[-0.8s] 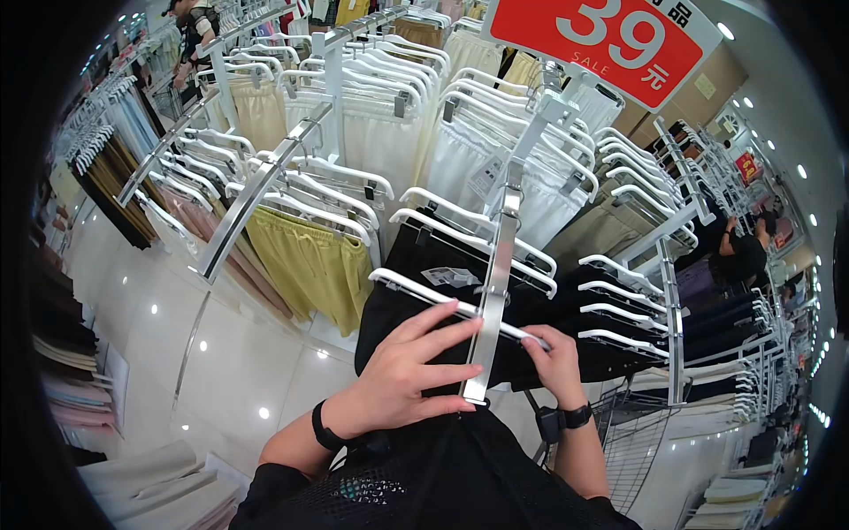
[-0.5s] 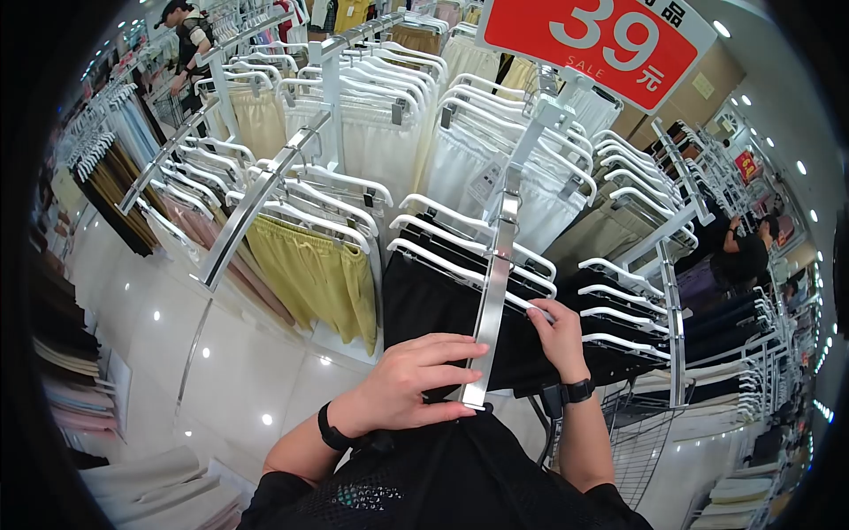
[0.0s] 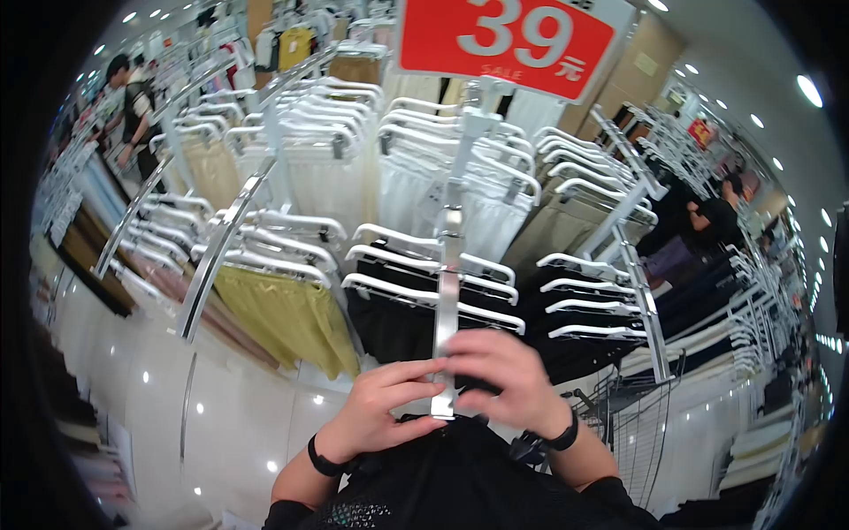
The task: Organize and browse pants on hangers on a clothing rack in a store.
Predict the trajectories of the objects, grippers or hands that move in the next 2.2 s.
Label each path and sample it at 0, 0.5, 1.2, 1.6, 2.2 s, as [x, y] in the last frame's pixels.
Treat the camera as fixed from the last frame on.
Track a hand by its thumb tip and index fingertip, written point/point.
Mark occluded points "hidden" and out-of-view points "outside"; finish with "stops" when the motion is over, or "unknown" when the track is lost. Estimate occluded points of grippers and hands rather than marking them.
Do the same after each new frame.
left hand: [435, 422]/[437, 392] [424, 419]/[429, 393] [346, 399]/[351, 396] [298, 457]/[304, 454] [210, 406]/[217, 403]
right hand: [441, 416]/[433, 381] [409, 432]/[398, 401] [418, 403]/[398, 397] [412, 401]/[401, 397] [446, 375]/[453, 350]

